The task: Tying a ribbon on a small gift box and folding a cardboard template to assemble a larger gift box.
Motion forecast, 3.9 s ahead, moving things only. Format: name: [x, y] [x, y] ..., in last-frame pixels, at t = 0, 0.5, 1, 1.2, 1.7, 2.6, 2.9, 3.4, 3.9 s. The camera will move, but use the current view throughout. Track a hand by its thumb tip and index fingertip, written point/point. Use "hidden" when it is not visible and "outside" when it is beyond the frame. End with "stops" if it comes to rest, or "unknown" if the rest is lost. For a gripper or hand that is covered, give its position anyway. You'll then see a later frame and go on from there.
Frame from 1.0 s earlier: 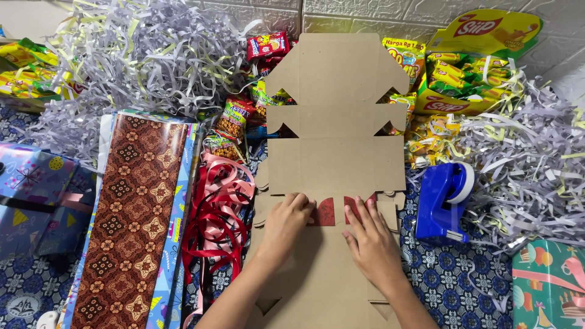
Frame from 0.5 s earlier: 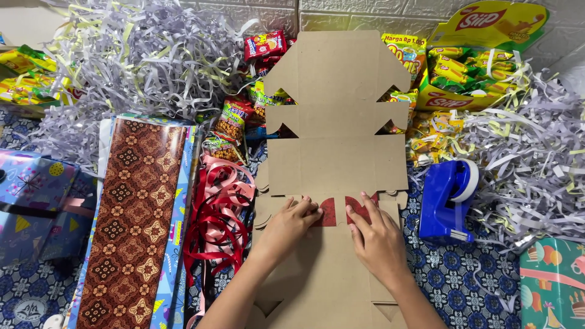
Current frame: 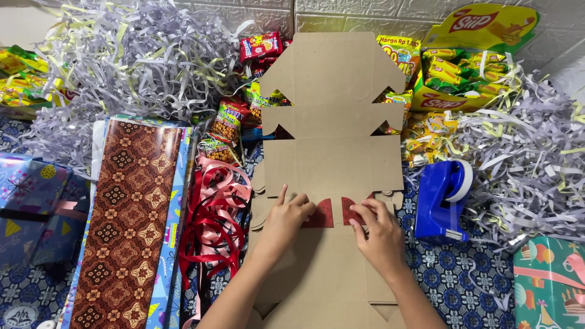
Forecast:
brown cardboard box template with red flaps: [333, 137] [331, 137] [330, 136] [329, 137] [330, 139] [341, 144] [338, 144] [341, 149] [336, 157]
left hand: [304, 214]/[309, 212] [295, 215]/[303, 213] [300, 217]/[300, 214] [301, 219]/[301, 213] [290, 225]/[305, 214] [303, 211]/[310, 206] [306, 210]/[309, 205] [300, 223]/[318, 216] [309, 201]/[300, 212]
right hand: [354, 220]/[355, 208] [327, 232]/[316, 215] [317, 236]/[312, 219] [317, 235]/[313, 220] [318, 230]/[312, 220] [401, 228]/[387, 194] [379, 223]/[360, 211] [377, 220]/[361, 217] [362, 208]/[370, 195]

